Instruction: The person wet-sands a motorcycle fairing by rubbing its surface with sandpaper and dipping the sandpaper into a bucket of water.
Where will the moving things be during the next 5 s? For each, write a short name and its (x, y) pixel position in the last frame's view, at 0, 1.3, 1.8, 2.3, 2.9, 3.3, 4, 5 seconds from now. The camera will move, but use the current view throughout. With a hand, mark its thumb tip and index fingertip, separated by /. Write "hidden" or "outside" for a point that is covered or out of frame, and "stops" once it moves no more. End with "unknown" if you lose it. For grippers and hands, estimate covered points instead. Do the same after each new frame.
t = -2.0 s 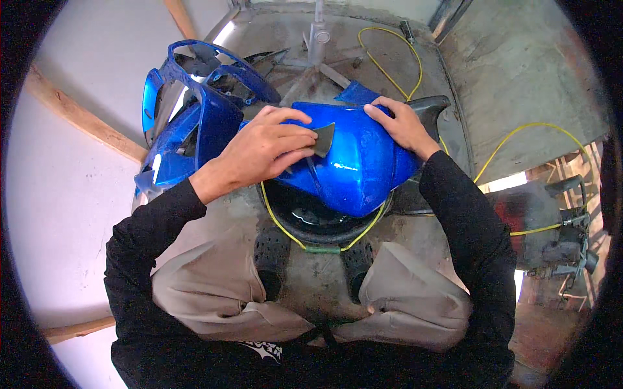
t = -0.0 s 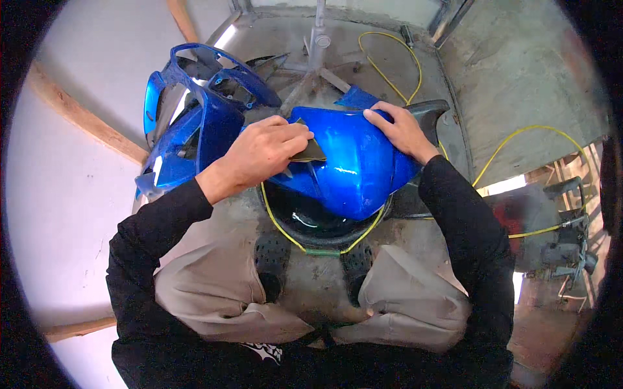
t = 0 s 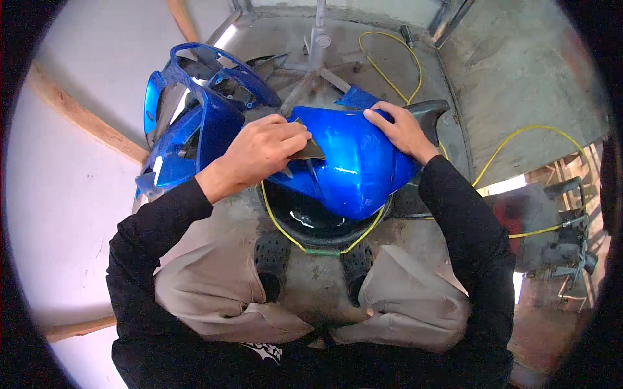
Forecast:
dark olive sandpaper piece: (308, 145) (332, 169) (337, 186) (318, 158) (320, 137) (342, 169) (347, 179) (345, 174)
left hand: (286, 152)/(303, 140) (302, 190)/(334, 181) (307, 191)/(336, 171) (305, 183)/(327, 159) (308, 167)/(329, 146) (318, 190)/(349, 167) (325, 201)/(355, 181) (316, 203)/(352, 174)

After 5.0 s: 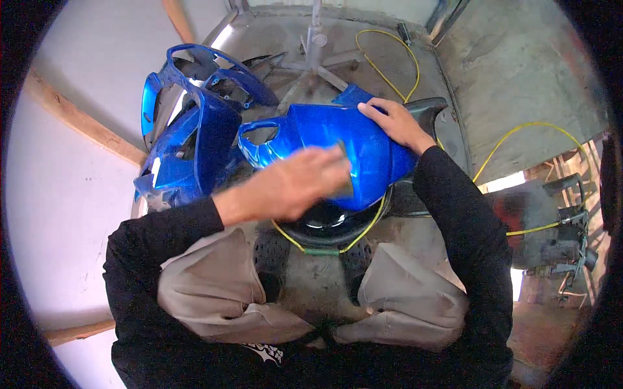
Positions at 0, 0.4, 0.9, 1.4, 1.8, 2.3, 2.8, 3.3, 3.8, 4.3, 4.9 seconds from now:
dark olive sandpaper piece: (343, 173) (344, 197) (340, 171) (347, 185) (350, 205) (338, 179) (321, 151) (343, 190) (330, 162) (316, 142) (339, 184)
left hand: (314, 203)/(350, 173) (311, 211)/(350, 194) (310, 194)/(344, 179) (317, 201)/(351, 183) (315, 213)/(354, 197) (316, 199)/(341, 186) (304, 182)/(333, 168) (303, 205)/(345, 186) (306, 174)/(332, 155) (305, 167)/(325, 144) (309, 189)/(341, 172)
right hand: (360, 105)/(363, 111) (361, 105)/(364, 109) (363, 104)/(369, 94) (365, 116)/(371, 97) (363, 123)/(370, 98) (362, 122)/(368, 97) (362, 118)/(367, 96) (362, 120)/(369, 96) (362, 124)/(369, 96) (362, 124)/(369, 97) (366, 130)/(373, 98)

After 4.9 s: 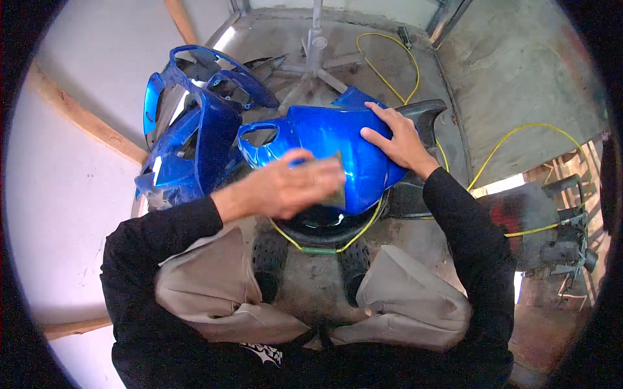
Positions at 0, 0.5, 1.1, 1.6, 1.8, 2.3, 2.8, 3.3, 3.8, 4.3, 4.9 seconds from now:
dark olive sandpaper piece: (335, 183) (317, 123) (342, 159) (332, 117) (349, 163) (333, 167) (314, 137) (329, 145) (346, 190) (344, 186) (341, 181)
left hand: (306, 188)/(337, 171) (309, 142)/(325, 123) (321, 169)/(344, 147) (323, 136)/(335, 116) (328, 171)/(351, 154) (306, 182)/(333, 161) (305, 165)/(325, 139) (312, 173)/(337, 148) (315, 198)/(349, 182) (311, 192)/(346, 178) (309, 194)/(345, 179)

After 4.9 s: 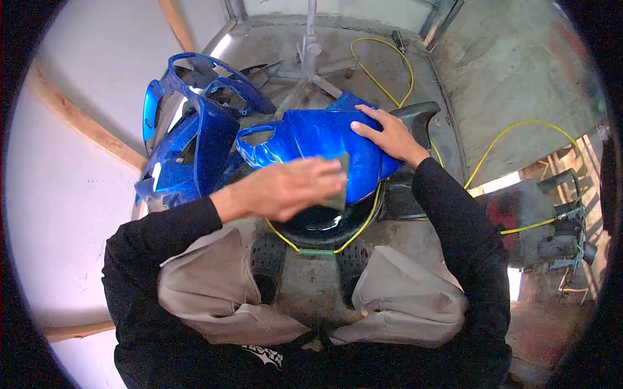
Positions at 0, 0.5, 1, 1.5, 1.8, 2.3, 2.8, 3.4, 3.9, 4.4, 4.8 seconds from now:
dark olive sandpaper piece: (337, 183) (333, 189) (313, 140) (328, 155) (310, 131) (315, 130) (327, 134) (320, 124) (341, 158) (314, 131) (315, 131)
left hand: (306, 196)/(340, 181) (303, 195)/(334, 180) (296, 166)/(324, 143) (306, 175)/(332, 155) (300, 152)/(320, 130) (303, 147)/(321, 125) (310, 149)/(331, 130) (315, 141)/(330, 120) (321, 170)/(342, 150) (304, 153)/(322, 129) (302, 148)/(320, 122)

